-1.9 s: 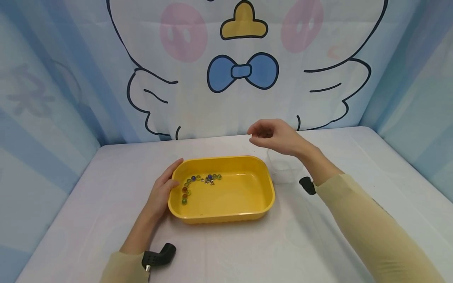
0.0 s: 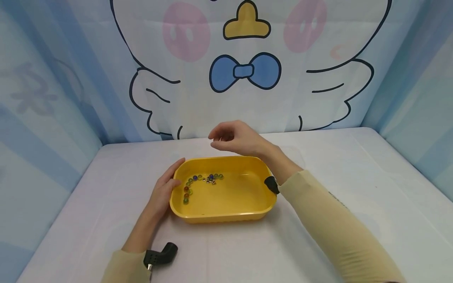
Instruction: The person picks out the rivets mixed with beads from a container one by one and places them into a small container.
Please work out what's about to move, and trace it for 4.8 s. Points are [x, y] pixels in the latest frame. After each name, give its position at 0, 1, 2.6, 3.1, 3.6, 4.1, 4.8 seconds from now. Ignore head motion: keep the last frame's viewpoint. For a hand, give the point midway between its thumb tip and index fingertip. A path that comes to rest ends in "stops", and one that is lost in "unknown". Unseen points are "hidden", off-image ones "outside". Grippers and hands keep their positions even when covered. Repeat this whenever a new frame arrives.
small silver rivet: [214, 183] [214, 183] hidden hidden hidden hidden [207, 192]
right hand: [214, 144] [205, 161] [212, 182] [212, 184] [213, 185] [214, 187] [211, 190]

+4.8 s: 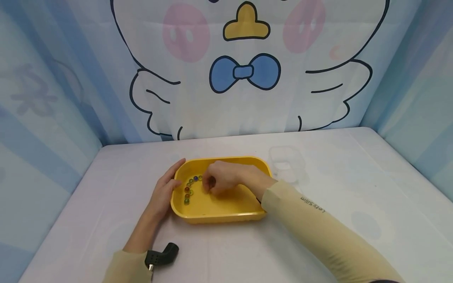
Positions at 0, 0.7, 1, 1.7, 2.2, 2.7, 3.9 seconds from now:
small silver rivet: [208, 192] [203, 185] [202, 181] [205, 168] [214, 158] [225, 154] [251, 149]
right hand: [212, 190] [208, 184] [208, 181] [209, 169] [218, 159] [230, 156] [255, 150]

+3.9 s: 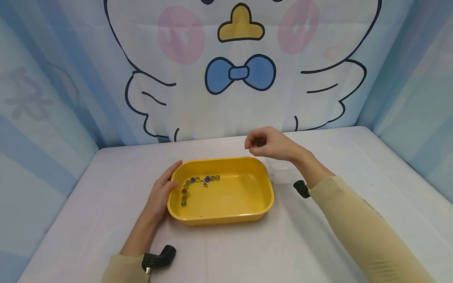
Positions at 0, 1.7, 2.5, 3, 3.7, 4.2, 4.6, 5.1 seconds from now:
small silver rivet: [247, 149] [274, 152] hidden hidden hidden hidden hidden hidden
right hand: [251, 151] [275, 153] [272, 150] [269, 146] [257, 143] [247, 140] [235, 140] [221, 141]

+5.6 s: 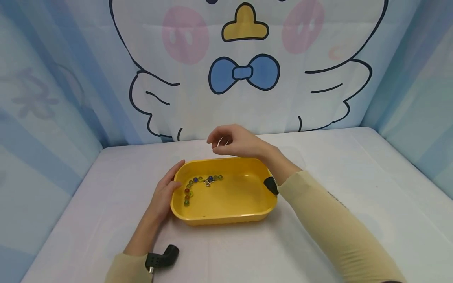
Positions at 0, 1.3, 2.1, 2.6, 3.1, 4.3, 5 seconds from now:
right hand: [214, 147] [207, 165] [207, 178] [209, 183] [210, 185] [211, 191] [211, 191]

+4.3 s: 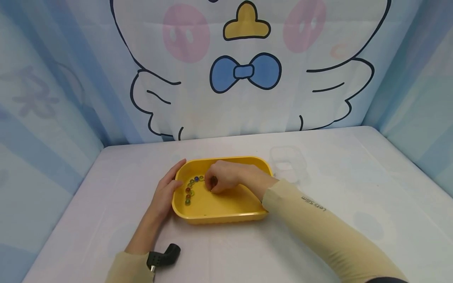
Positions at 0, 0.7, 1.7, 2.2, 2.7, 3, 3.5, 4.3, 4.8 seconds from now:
small silver rivet: hidden [209, 191] [203, 184] [201, 177] [203, 167] [209, 163] [223, 156] [251, 149] [266, 151]
right hand: [213, 190] [212, 190] [207, 183] [206, 178] [208, 169] [213, 164] [227, 158] [254, 150] [267, 151]

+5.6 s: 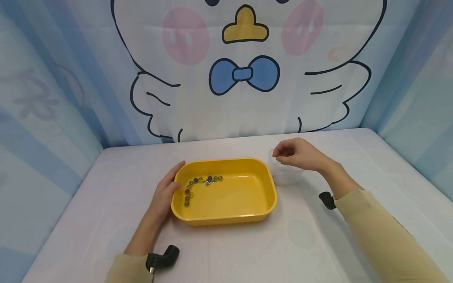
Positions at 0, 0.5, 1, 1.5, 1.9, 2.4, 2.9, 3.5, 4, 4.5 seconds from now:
right hand: [277, 159] [277, 159] [276, 154] [269, 150] [259, 145] [246, 141] [233, 139] [219, 146] [212, 155] [209, 161]

